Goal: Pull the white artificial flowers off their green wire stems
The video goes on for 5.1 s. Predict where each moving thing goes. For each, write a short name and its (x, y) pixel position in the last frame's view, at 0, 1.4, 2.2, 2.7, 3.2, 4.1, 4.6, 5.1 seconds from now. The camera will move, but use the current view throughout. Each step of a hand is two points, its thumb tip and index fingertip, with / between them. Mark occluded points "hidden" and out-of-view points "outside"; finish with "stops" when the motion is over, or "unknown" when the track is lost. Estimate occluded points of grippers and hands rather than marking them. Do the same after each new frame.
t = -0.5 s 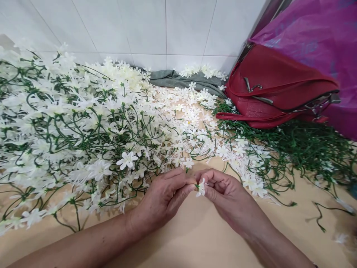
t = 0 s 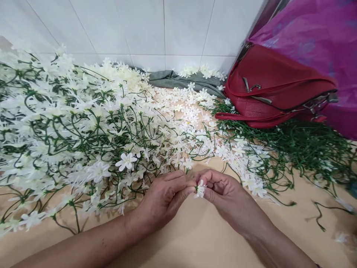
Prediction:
green forked wire stem: (196, 189) (194, 217) stops
white artificial flower: (200, 190) (220, 246) (220, 246) (220, 246) (220, 246) (220, 246) (220, 246) (213, 246)
white artificial flower: hidden (192, 168) (197, 156) (200, 167) (203, 169) (210, 172) (216, 165) (218, 169)
left hand: (194, 188)/(193, 198) (190, 162)/(188, 165) (189, 163)/(193, 160) (194, 167)/(196, 168) (199, 174)/(201, 173) (202, 179)/(208, 172) (201, 208)/(209, 206) (201, 199)/(207, 200)
right hand: (197, 186)/(200, 189) (214, 158)/(211, 162) (226, 164)/(223, 160) (210, 175)/(216, 172) (208, 177)/(214, 176) (215, 173)/(215, 177) (217, 166)/(224, 172) (217, 169)/(219, 170)

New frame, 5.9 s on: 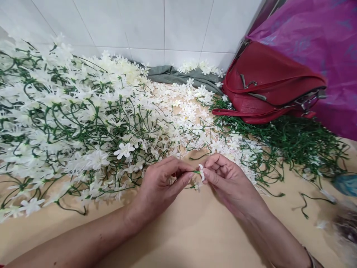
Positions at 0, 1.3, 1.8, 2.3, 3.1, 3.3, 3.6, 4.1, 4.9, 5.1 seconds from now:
green forked wire stem: (192, 179) (189, 180) (189, 178) (189, 179) (200, 191) (202, 209) (209, 236) (180, 165) (181, 167) (181, 157)
white artificial flower: (201, 173) (196, 170) (196, 172) (195, 173) (208, 190) (215, 224) (216, 235) (188, 161) (195, 157) (183, 150)
left hand: (192, 172)/(195, 175) (188, 171)/(188, 175) (188, 172)/(190, 177) (189, 172)/(189, 177) (195, 192)/(199, 193) (204, 218)/(209, 219) (207, 226)/(214, 225) (182, 169)/(187, 165) (217, 226)/(224, 202) (201, 193)/(201, 164)
right hand: (202, 170)/(208, 170) (196, 166)/(197, 166) (196, 168)/(197, 170) (193, 169)/(195, 174) (210, 159)/(208, 161) (203, 165)/(201, 166) (179, 214)/(164, 199) (206, 160)/(199, 151) (221, 154)/(214, 148) (222, 152)/(214, 151)

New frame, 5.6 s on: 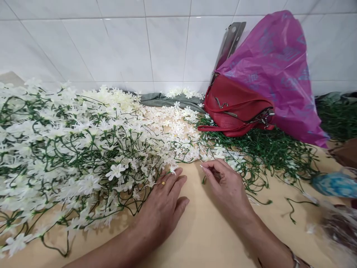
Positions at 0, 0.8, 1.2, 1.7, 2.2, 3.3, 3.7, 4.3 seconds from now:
left hand: (184, 197)/(188, 179) (172, 164)/(175, 152) (183, 169)/(180, 171) (173, 164)/(178, 156) (175, 160)/(175, 161) (160, 161)/(136, 137) (178, 162)/(185, 153) (180, 158)/(183, 158)
right hand: (206, 166)/(202, 171) (200, 171)/(199, 177) (195, 176)/(194, 181) (203, 170)/(201, 172) (202, 173)/(199, 177) (205, 167)/(204, 168) (202, 168)/(201, 171) (200, 169)/(199, 172)

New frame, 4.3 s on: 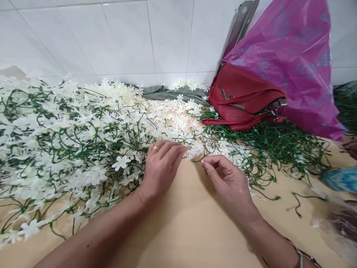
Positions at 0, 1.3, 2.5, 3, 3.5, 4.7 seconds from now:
white artificial flower: hidden (203, 166) (212, 157) (211, 158) (210, 157) (207, 159)
left hand: (183, 151)/(187, 151) (199, 172)/(197, 161) (191, 169)/(191, 173) (186, 163)/(190, 162) (190, 168)/(198, 167) (185, 151)/(188, 141)
right hand: (204, 162)/(203, 165) (206, 165)/(204, 167) (211, 158)/(215, 164) (210, 158)/(211, 159) (211, 157)/(211, 159) (209, 158)/(210, 162)

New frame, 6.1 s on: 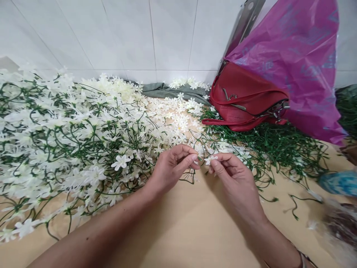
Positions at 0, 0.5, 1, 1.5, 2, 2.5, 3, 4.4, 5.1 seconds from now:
white artificial flower: (210, 160) (207, 165) (206, 165) (205, 165) (204, 166) (204, 163) (203, 164) (197, 152) (207, 213)
green forked wire stem: (194, 164) (197, 165) (197, 166) (197, 169) (198, 170) (198, 168) (197, 169) (189, 158) (195, 208)
bare green forked wire stem: (190, 179) (192, 181) (193, 181) (193, 183) (194, 185) (194, 189) (193, 190) (190, 185) (190, 241)
left hand: (199, 156)/(197, 158) (202, 156)/(197, 163) (203, 158)/(198, 163) (205, 162)/(200, 166) (206, 163)/(201, 169) (205, 161)/(202, 168) (203, 161)/(200, 169) (192, 146)/(194, 149) (210, 202)/(208, 208)
right hand: (210, 159)/(212, 161) (207, 164)/(207, 166) (205, 164)/(206, 165) (205, 162)/(205, 166) (203, 163)/(204, 167) (205, 163)/(205, 161) (204, 163)/(205, 165) (214, 157)/(210, 158) (206, 163)/(203, 164)

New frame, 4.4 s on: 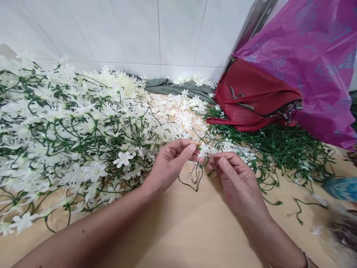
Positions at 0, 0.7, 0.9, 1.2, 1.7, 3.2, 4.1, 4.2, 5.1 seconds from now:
white artificial flower: (204, 151) (212, 215) (218, 193) (211, 193) (192, 227) stops
green forked wire stem: (195, 158) (198, 209) (204, 193) (196, 198) (179, 209) stops
bare green forked wire stem: (194, 185) (192, 241) stops
white artificial flower: hidden hidden hidden hidden hidden (206, 157) (200, 154) (203, 157) (213, 165)
left hand: (199, 145)/(200, 148) (214, 203)/(212, 210) (220, 182)/(219, 189) (213, 177)/(214, 185) (202, 202)/(204, 204) (202, 158)/(202, 159) (199, 155)/(198, 156) (200, 156)/(201, 157) (212, 168)/(213, 166)
right hand: (221, 158)/(216, 158) (210, 163)/(207, 164) (207, 165)/(207, 163) (195, 182)/(191, 173) (224, 156)/(223, 157) (218, 157)/(222, 156) (214, 164)/(218, 165) (214, 165)/(220, 167) (214, 168)/(224, 179)

